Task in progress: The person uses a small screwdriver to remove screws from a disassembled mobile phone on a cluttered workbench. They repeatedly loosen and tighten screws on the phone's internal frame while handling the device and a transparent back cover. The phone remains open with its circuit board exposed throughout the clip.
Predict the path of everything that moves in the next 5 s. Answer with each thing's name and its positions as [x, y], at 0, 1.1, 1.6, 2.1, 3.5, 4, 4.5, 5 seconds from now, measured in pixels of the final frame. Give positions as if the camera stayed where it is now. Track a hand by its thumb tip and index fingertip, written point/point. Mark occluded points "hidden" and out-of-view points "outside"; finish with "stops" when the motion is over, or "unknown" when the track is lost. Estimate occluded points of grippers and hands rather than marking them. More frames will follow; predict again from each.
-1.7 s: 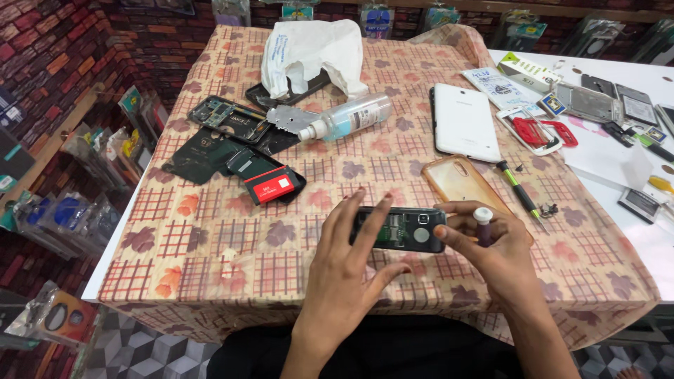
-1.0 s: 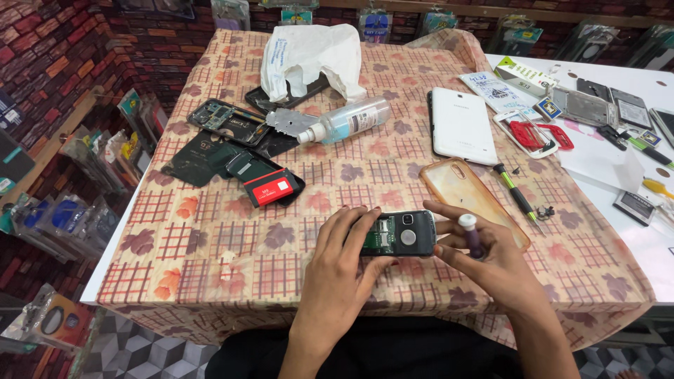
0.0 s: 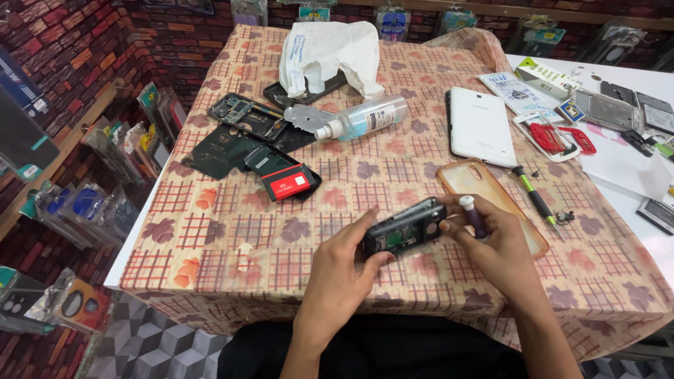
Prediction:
purple screwdriver with white cap: [475, 219] [492, 223] [500, 246] [514, 265] [483, 262] [493, 251] [486, 251] [487, 209]
black phone housing frame: [405, 231] [420, 240] [412, 233] [407, 247] [403, 249] [405, 249] [406, 248] [412, 246]
phone body with green circuit board: [399, 231] [421, 244] [415, 237] [411, 248] [408, 250] [411, 251] [411, 249] [417, 247]
left hand: [390, 255]/[378, 208] [428, 300]/[414, 249] [455, 287]/[433, 251] [426, 281]/[439, 254] [411, 287]/[433, 259] [417, 284]/[433, 265] [418, 280]/[434, 263] [419, 280]/[439, 263]
right hand: [444, 227]/[442, 203] [470, 235]/[528, 207] [474, 253]/[531, 234] [493, 267]/[554, 255] [491, 272]/[512, 253] [480, 262]/[517, 230] [504, 250]/[516, 240] [479, 211]/[470, 196]

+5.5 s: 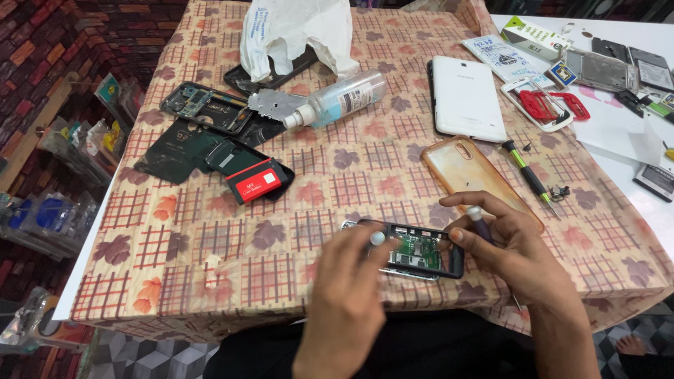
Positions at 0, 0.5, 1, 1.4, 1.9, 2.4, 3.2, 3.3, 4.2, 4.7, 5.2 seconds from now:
purple screwdriver with white cap: [483, 232] [537, 214] [525, 215] [491, 210] [586, 207] [550, 233] [564, 232] [570, 242] [566, 279] [517, 284] [483, 283]
black phone housing frame: [411, 248] [457, 223] [443, 218] [411, 208] [495, 169] [489, 186] [496, 183] [513, 175] [451, 261] [430, 221] [417, 221]
phone body with green circuit board: [406, 256] [414, 240] [420, 241] [420, 238] [417, 236] stops
left hand: [369, 273]/[387, 245] [343, 257]/[349, 221] [425, 290]/[417, 250] [427, 293]/[414, 256] [428, 291]/[414, 244] [428, 293]/[413, 246] [429, 294]/[414, 246] [429, 293]/[414, 245] [432, 289]/[407, 248] [431, 289]/[406, 240] [430, 289]/[403, 243]
right hand: [452, 235]/[444, 203] [510, 213]/[505, 181] [496, 209]/[495, 181] [461, 204]/[463, 177] [539, 191]/[561, 163] [506, 217]/[517, 203] [524, 206]/[540, 202] [527, 207]/[542, 206] [525, 242]/[535, 253] [463, 260]/[475, 237] [433, 271]/[452, 235]

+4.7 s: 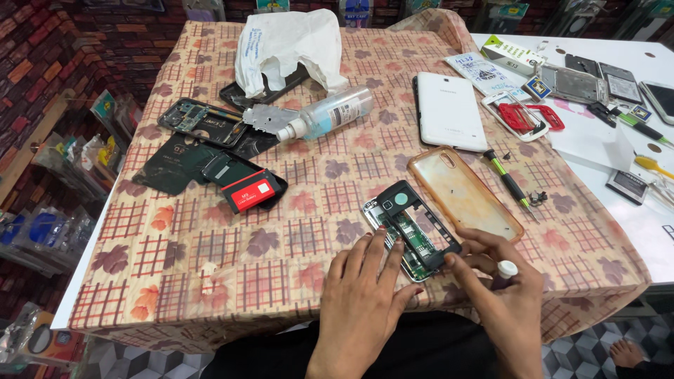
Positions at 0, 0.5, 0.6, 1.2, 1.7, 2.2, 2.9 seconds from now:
purple screwdriver with white cap: [499, 282] [468, 282] [467, 285] [461, 281] [475, 301] [475, 308] [472, 294]
black phone housing frame: [418, 224] [405, 224] [404, 224] [408, 227] [411, 234] [411, 240] [405, 236]
left hand: [419, 289]/[395, 242] [418, 289]/[393, 245] [419, 288]/[393, 245] [417, 288]/[392, 244] [424, 296]/[388, 246] [409, 282]/[382, 244] [406, 282]/[381, 248]
right hand: [449, 261]/[460, 239] [421, 272]/[438, 237] [420, 272]/[431, 245] [415, 270]/[435, 247] [425, 284]/[442, 261] [426, 292]/[444, 270] [424, 285]/[439, 256]

